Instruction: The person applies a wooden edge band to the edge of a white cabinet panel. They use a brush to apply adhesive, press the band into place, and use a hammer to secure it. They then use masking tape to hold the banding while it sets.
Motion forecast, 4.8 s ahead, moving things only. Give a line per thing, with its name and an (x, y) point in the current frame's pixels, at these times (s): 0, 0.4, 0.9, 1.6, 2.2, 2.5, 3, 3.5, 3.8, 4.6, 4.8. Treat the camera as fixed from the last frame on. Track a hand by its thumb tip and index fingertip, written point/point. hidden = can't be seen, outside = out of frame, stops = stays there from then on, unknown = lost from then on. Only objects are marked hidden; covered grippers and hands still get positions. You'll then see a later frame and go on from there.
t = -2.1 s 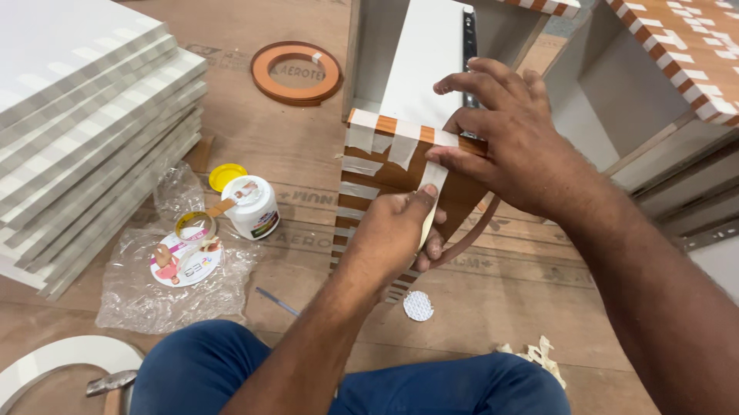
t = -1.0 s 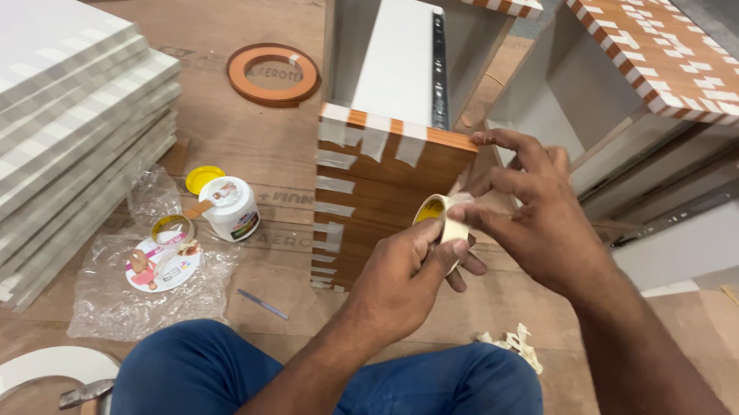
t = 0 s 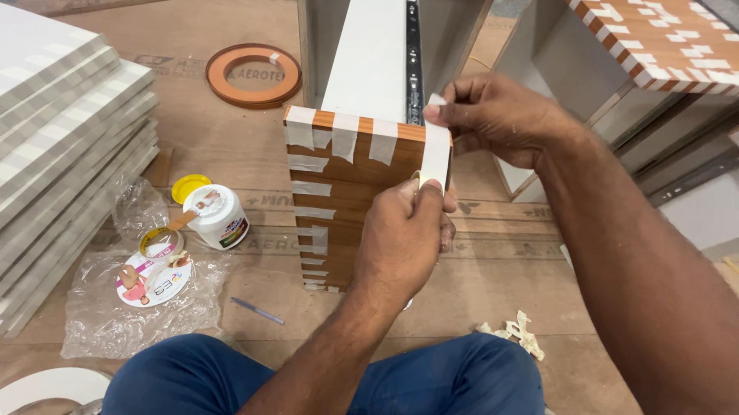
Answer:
cream masking tape roll: (425, 190) (421, 188) (414, 189) (409, 230) (414, 216) (415, 267) (231, 156) (228, 152) (243, 152) (312, 44) (302, 43)
left hand: (435, 183)/(454, 213) (433, 182)/(453, 210) (428, 184)/(448, 211) (417, 180)/(429, 223) (406, 177)/(430, 218) (416, 236)/(424, 262) (351, 148)/(250, 140) (276, 165)/(241, 119) (295, 172)/(268, 126) (384, 141)/(340, 66) (383, 149)/(340, 94)
right hand: (430, 112)/(439, 120) (432, 131)/(410, 143) (438, 133)/(427, 143) (415, 163)/(441, 156) (413, 168)/(419, 147) (407, 171)/(415, 147) (398, 183)/(409, 146) (403, 174)/(414, 144) (409, 172)/(418, 142) (375, 274)/(383, 250) (371, 271)/(375, 256)

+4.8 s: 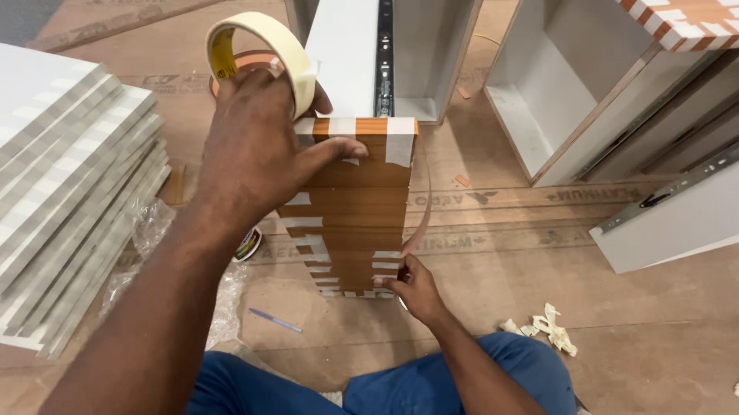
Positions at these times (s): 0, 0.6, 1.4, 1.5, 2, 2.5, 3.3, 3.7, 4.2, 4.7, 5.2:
wooden drawer with taped front panel: (356, 150) (378, 184) (425, 209) (427, 207) stops
cream masking tape roll: (261, 65) (182, 156) (290, 269) (292, 272) (274, 254) (278, 258) (286, 251) (272, 252) (276, 280) (280, 313) (280, 313)
left hand: (361, 164)/(311, 111) (287, 170)/(263, 171) (321, 272)/(319, 271) (322, 275)/(320, 273) (306, 262)/(299, 246) (313, 253)/(311, 260) (321, 248)/(316, 252) (302, 246)/(299, 256) (302, 263)/(294, 260) (319, 254)/(308, 262) (305, 270)/(294, 265)
right hand: (382, 279)/(385, 263) (506, 270)/(527, 253) (499, 285)/(512, 269) (499, 287)/(511, 272) (413, 280)/(415, 236) (356, 267)/(347, 253) (422, 261)/(416, 251) (418, 263)/(418, 254) (414, 268)/(418, 256) (328, 269)/(323, 252) (318, 269)/(321, 256)

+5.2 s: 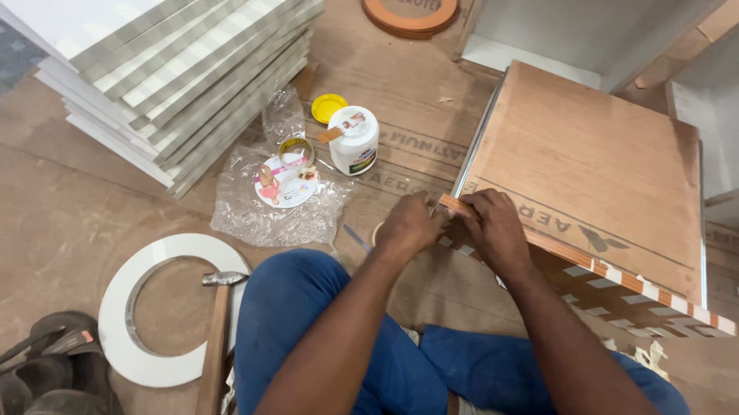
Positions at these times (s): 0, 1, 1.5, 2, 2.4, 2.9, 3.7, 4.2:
hammer with wooden handle: (216, 340) (209, 223) (407, 283) (395, 278) (392, 276) (433, 243) (196, 292) hidden
left hand: (441, 207)/(426, 197) (219, 253)/(225, 230) (426, 248)/(414, 205) (421, 237)/(412, 200) (424, 236)/(417, 200) (439, 248)/(441, 200) (205, 316)/(183, 292) (281, 239)/(274, 206)

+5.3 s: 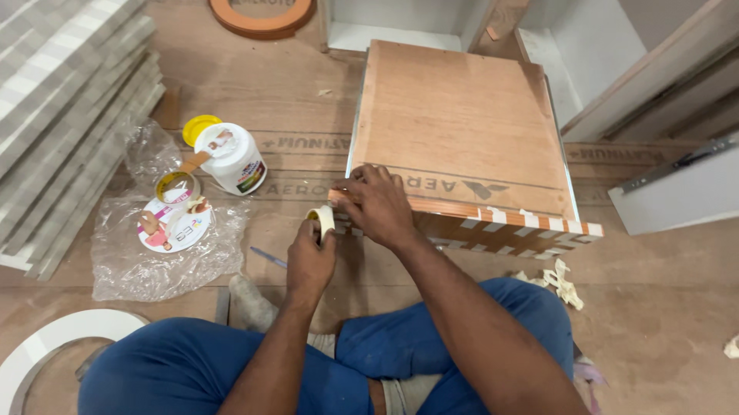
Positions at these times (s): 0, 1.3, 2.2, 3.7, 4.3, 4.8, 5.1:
cream masking tape roll: (320, 224) (321, 237) (318, 221) (328, 227) (287, 205) (316, 209) (289, 212)
left hand: (332, 231)/(321, 229) (344, 249)/(349, 244) (333, 217)/(342, 229) (338, 218)/(350, 233) (321, 198)/(312, 196) (332, 188)/(348, 200) (321, 209)/(309, 203)
right hand: (335, 205)/(336, 187) (340, 229)/(348, 222) (335, 183)/(349, 181) (333, 214)/(340, 193) (348, 216)/(352, 182) (355, 210)/(372, 191) (353, 208)/(362, 190)

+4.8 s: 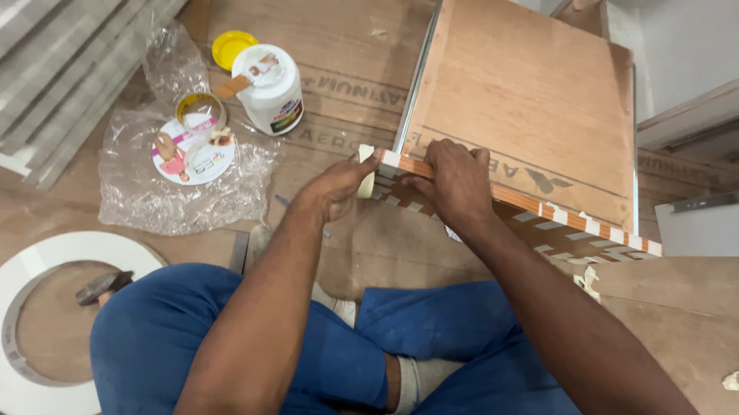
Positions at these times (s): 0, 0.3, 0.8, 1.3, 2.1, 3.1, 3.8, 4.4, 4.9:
cream masking tape roll: (366, 172) (334, 167) (391, 201) (406, 215) (404, 198) (403, 203) (400, 205) (407, 221) (432, 218)
left hand: (380, 149)/(391, 165) (360, 169)/(346, 158) (401, 218)/(407, 213) (418, 205)/(417, 215) (411, 190)/(414, 209) (410, 185)/(413, 212) (401, 191)/(410, 206) (422, 235)/(425, 223) (447, 210)/(448, 230)
right hand: (405, 181)/(429, 164) (405, 179)/(418, 161) (425, 193)/(437, 165) (430, 157)/(436, 163) (420, 158)/(427, 155) (413, 180)/(425, 158) (404, 187)/(425, 153) (441, 216)/(452, 181) (457, 162)/(464, 170)

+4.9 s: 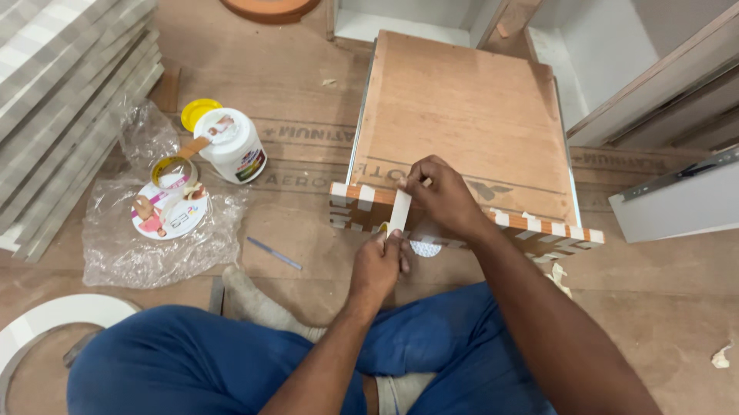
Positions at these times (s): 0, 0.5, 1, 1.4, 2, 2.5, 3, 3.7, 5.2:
cream masking tape roll: (389, 237) (387, 228) (386, 226) (387, 229) (390, 240) (393, 241) (370, 256) (373, 269) (373, 269)
left hand: (402, 228)/(409, 247) (392, 224)/(401, 238) (393, 220)/(402, 239) (393, 221)/(402, 239) (390, 219)/(399, 239) (390, 227)/(392, 243) (385, 263)/(374, 259) (443, 212)/(446, 198) (446, 212)/(442, 195)
right hand: (400, 182)/(411, 189) (393, 182)/(402, 183) (392, 191)/(395, 187) (395, 187)/(401, 174) (388, 217)/(397, 190) (386, 221)/(396, 180) (386, 215)/(399, 189) (504, 211)/(505, 208) (622, 385)/(619, 376)

